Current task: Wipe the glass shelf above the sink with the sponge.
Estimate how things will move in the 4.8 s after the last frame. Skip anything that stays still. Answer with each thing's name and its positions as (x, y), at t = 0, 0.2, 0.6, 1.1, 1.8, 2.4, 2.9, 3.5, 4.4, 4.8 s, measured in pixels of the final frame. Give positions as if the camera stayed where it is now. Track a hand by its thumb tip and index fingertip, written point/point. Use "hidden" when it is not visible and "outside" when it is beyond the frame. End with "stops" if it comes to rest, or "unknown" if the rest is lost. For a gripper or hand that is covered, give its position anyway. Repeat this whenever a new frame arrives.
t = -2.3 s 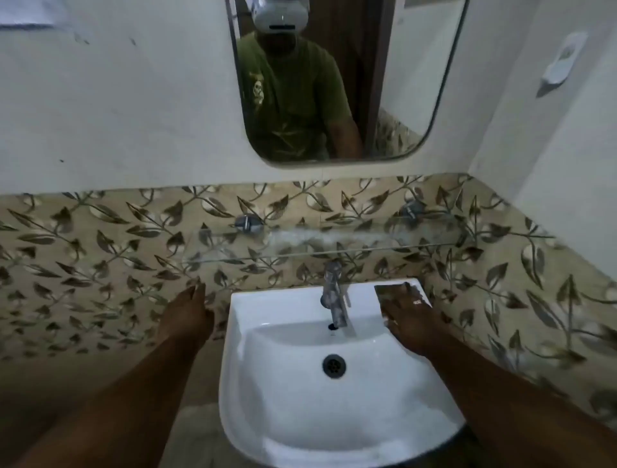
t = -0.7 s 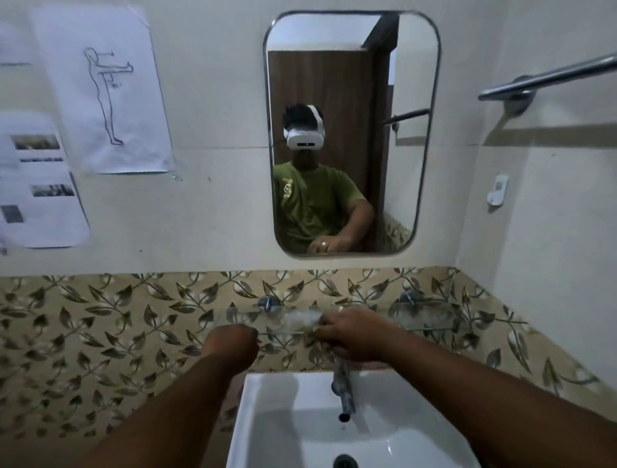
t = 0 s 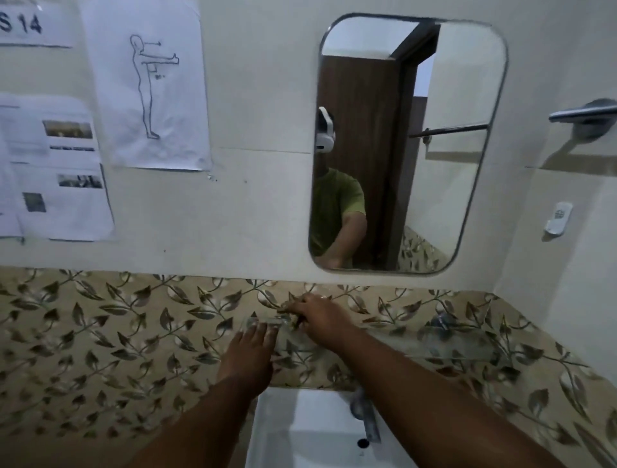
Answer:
olive green sponge pad: (292, 317) (280, 335) (281, 340) (291, 339) (301, 329) (316, 324) (332, 326) (355, 331) (384, 328) (398, 327)
left hand: (272, 360)/(273, 320) (270, 362)/(269, 324) (272, 363)/(268, 322) (273, 387)/(265, 343) (274, 391)/(262, 353) (276, 383)/(263, 349) (276, 377)/(262, 348) (275, 373)/(260, 350) (276, 377)/(257, 362) (275, 379)/(257, 364)
right hand: (302, 324)/(284, 307) (284, 339)/(275, 319) (286, 338)/(289, 323) (305, 345)/(293, 333) (297, 337)/(298, 318) (290, 345)/(299, 320) (307, 351)/(314, 323) (332, 355)/(339, 328) (367, 353)/(367, 326) (378, 343)/(379, 322)

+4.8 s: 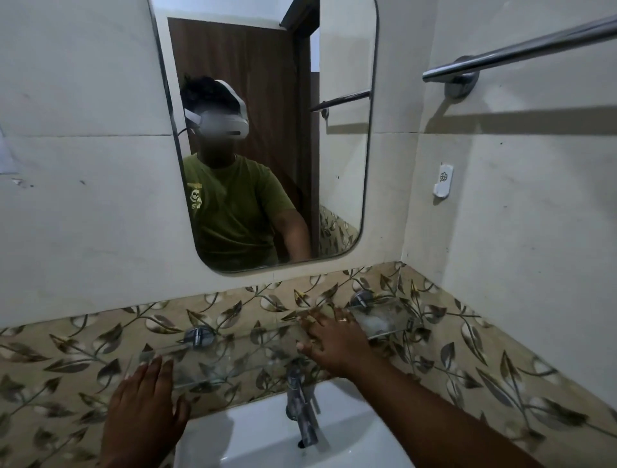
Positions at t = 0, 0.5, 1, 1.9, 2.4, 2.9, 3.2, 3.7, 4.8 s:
olive green sponge pad: (317, 318) (335, 316) (344, 313) (365, 308) (379, 308) (389, 309) (388, 304) (376, 307) (299, 304)
left hand: (181, 421)/(159, 405) (184, 422)/(163, 404) (186, 424)/(164, 406) (189, 416)/(166, 404) (186, 419)/(168, 403) (183, 415)/(166, 400) (183, 413)/(166, 397) (182, 412)/(163, 393) (177, 416)/(163, 384)
right hand: (297, 344)/(299, 316) (316, 343)/(315, 313) (327, 343)/(324, 311) (338, 331)/(355, 300) (349, 333)/(365, 299) (365, 338)/(372, 301) (354, 326)/(370, 293) (336, 321)/(361, 303) (291, 303)/(306, 312)

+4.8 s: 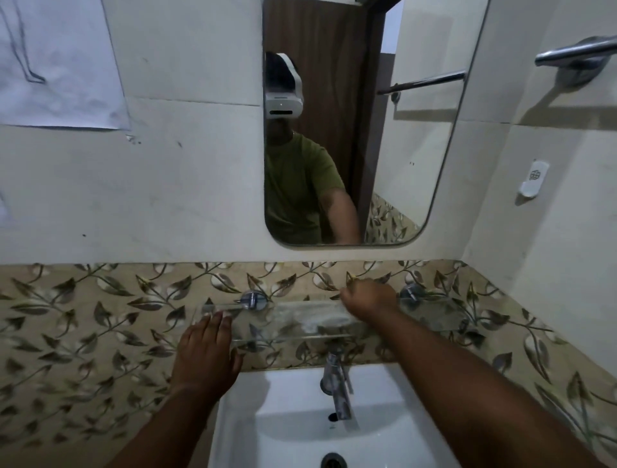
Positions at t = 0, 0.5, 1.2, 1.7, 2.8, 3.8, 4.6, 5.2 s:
olive green sponge pad: (351, 287) (386, 291) (265, 313) (266, 318) (312, 307) (332, 303) (362, 310) (386, 302)
right hand: (344, 285)/(355, 295) (373, 302)/(383, 280) (220, 335)/(244, 306) (231, 346)/(252, 306) (282, 327)/(292, 302) (317, 317)/(313, 304) (353, 324)/(346, 307) (370, 312)/(365, 298)

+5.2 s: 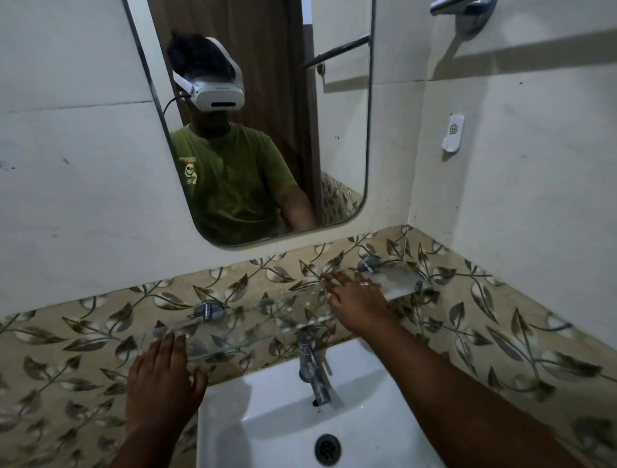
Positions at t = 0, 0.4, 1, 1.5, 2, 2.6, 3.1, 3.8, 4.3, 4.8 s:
olive green sponge pad: (342, 281) (368, 278) (361, 283) (375, 278) (393, 275) (399, 272) (395, 273) (337, 388) (240, 332) (251, 324)
left hand: (201, 382)/(178, 359) (200, 381)/(179, 358) (200, 380)/(180, 359) (203, 379)/(179, 357) (201, 380)/(177, 360) (201, 380)/(180, 357) (198, 378)/(177, 355) (198, 377)/(177, 347) stops
right hand: (328, 294)/(323, 281) (355, 290)/(348, 277) (317, 292)/(337, 275) (333, 298)/(350, 273) (350, 299)/(376, 268) (362, 297)/(394, 264) (369, 283)/(392, 271) (326, 347)/(324, 364) (265, 325)/(238, 324) (284, 314)/(248, 316)

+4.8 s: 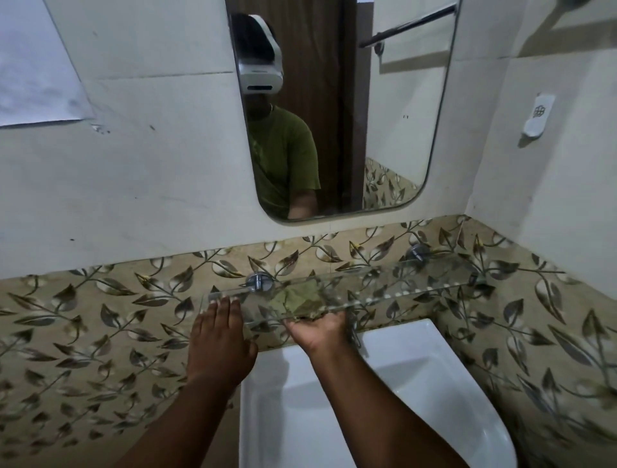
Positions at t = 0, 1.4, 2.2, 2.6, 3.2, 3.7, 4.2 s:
olive green sponge pad: (300, 298) (351, 290) (388, 286) (417, 284) (450, 275) (459, 282) (457, 289)
right hand: (333, 292)/(296, 291) (367, 286)/(345, 281) (404, 282)/(384, 275) (436, 279)/(416, 268) (479, 287)/(462, 271) (475, 287)/(464, 273) (473, 294)/(465, 277)

